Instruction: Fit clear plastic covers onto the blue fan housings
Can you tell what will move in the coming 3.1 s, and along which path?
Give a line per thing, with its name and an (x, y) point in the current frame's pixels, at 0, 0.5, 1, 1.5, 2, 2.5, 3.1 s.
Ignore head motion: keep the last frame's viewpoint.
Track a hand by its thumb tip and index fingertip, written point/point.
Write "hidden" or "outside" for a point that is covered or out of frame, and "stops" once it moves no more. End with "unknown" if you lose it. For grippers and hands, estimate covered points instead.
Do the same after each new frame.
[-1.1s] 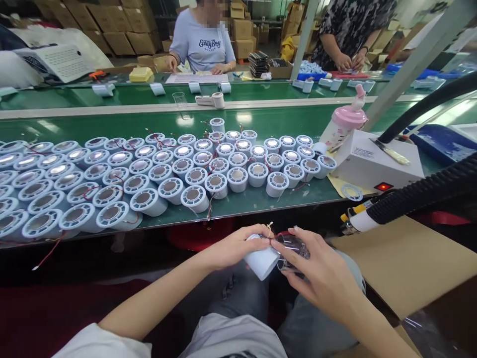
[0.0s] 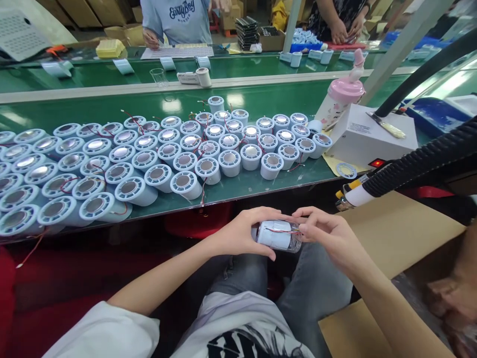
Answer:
blue fan housing: (274, 235) (280, 235) (282, 237) (282, 239) (281, 241) (305, 219) (323, 213)
clear plastic cover: (287, 237) (288, 237) (290, 238) (289, 241) (289, 242) (307, 225) (319, 221)
left hand: (280, 263)/(290, 220) (281, 264)/(286, 212) (280, 268)/(286, 209) (279, 270)/(287, 212) (277, 273)/(287, 215) (298, 233)/(309, 196) (315, 223)/(328, 200)
right hand: (299, 223)/(309, 240) (296, 256)/(292, 229) (298, 254)/(294, 225) (299, 238)/(291, 225) (297, 220)/(290, 240) (313, 219)/(298, 219) (325, 217)/(311, 217)

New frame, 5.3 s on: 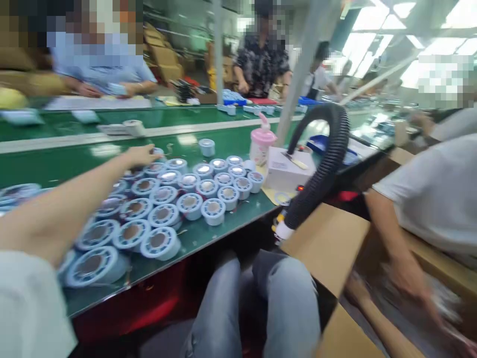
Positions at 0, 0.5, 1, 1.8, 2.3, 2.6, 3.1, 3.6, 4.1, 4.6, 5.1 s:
blue fan housing: (160, 244) (165, 251) (182, 279) (224, 296) (226, 295) (231, 295) (234, 298) (237, 307) (237, 319) (238, 321) (241, 321)
clear plastic cover: hidden hidden (286, 308) (248, 292) (252, 291) (250, 292) (247, 296) (249, 303) (250, 314) (252, 316) (255, 315)

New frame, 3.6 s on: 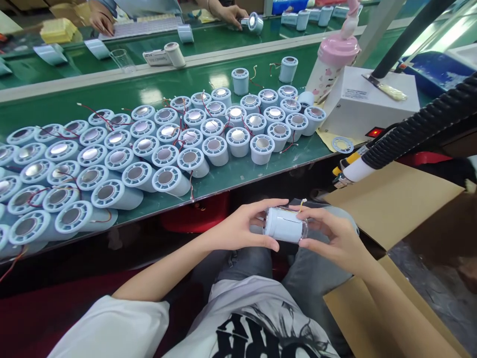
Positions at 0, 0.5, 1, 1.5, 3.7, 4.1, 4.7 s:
blue fan housing: (283, 225) (285, 232) (286, 233) (287, 234) (194, 62) stops
clear plastic cover: (291, 226) (294, 233) (295, 235) (296, 235) hidden hidden hidden
blue fan housing: hidden hidden hidden hidden (210, 180) (241, 202) (270, 226)
clear plastic cover: hidden hidden hidden hidden hidden (328, 247) (297, 206)
left hand: (282, 253)/(290, 203) (281, 261)/(294, 209) (281, 263)/(295, 211) (278, 265)/(297, 215) (207, 189)/(231, 177) (243, 176)/(249, 190) (281, 224)/(285, 221)
right hand: (299, 242)/(297, 221) (304, 233)/(297, 219) (305, 214)/(293, 224) (297, 214)/(290, 245) unknown

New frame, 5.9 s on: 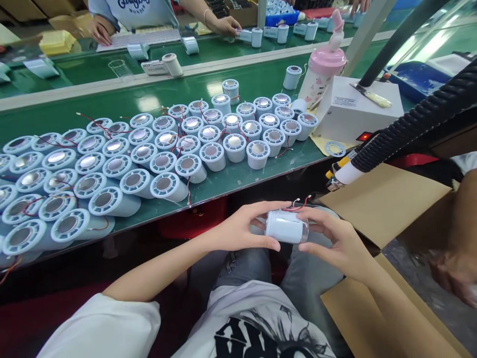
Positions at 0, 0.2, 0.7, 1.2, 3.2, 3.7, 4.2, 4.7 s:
blue fan housing: (284, 227) (286, 228) (288, 233) (290, 236) (210, 74) (195, 82) stops
clear plastic cover: (292, 228) (294, 229) (296, 233) (297, 237) hidden hidden hidden hidden
blue fan housing: (168, 187) (168, 187) (168, 187) (168, 187) (168, 187) (168, 195) (185, 213) (266, 232)
clear plastic cover: hidden hidden hidden hidden hidden hidden (321, 245) (297, 228)
left hand: (283, 252)/(292, 205) (279, 257)/(297, 207) (281, 261)/(298, 213) (279, 264)/(298, 214) (233, 66)/(221, 77) (177, 211)/(165, 185) (188, 212)/(191, 201) (280, 235)/(281, 225)
right hand: (299, 246)/(297, 218) (301, 243)/(298, 217) (307, 227)/(298, 219) (306, 213)/(295, 242) unknown

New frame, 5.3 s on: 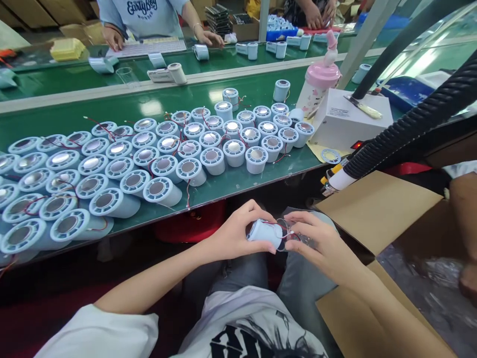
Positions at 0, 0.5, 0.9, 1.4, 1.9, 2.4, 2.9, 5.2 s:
blue fan housing: (265, 235) (261, 245) (273, 233) (282, 234) (282, 237) (283, 239) (282, 240) hidden
clear plastic cover: (294, 233) (300, 226) (298, 232) (291, 236) (291, 238) (292, 240) (291, 241) hidden
left hand: (279, 252)/(277, 227) (276, 230)/(276, 241) (287, 254)/(285, 225) (284, 257)/(290, 218) (282, 265)/(291, 215) (278, 271)/(293, 218) (276, 269)/(293, 220) unknown
right hand: (289, 237)/(289, 243) (289, 236)/(284, 219) (289, 235)/(287, 242) (300, 231)/(305, 240) (298, 256)/(296, 232) (302, 250)/(297, 227) (302, 229)/(294, 227) (376, 244)/(379, 247)

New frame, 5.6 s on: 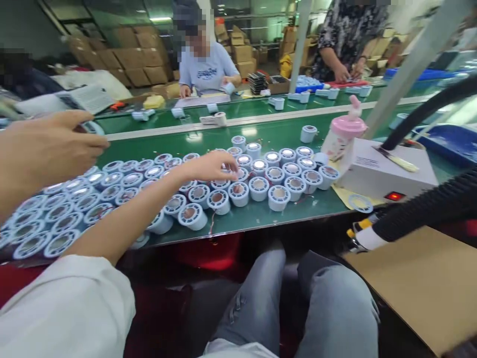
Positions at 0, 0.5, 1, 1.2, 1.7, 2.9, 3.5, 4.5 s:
blue fan housing: (218, 201) (223, 207) (259, 241) (286, 283) (301, 274) (308, 287) stops
clear plastic cover: hidden hidden hidden (327, 278) (324, 284) (318, 291) stops
left hand: (238, 176)/(236, 171) (209, 206)/(232, 200) (259, 224)/(262, 234) (298, 260)/(297, 272) (310, 309)/(314, 262) (300, 322)/(321, 264) (301, 320)/(321, 267) (305, 315)/(318, 260)

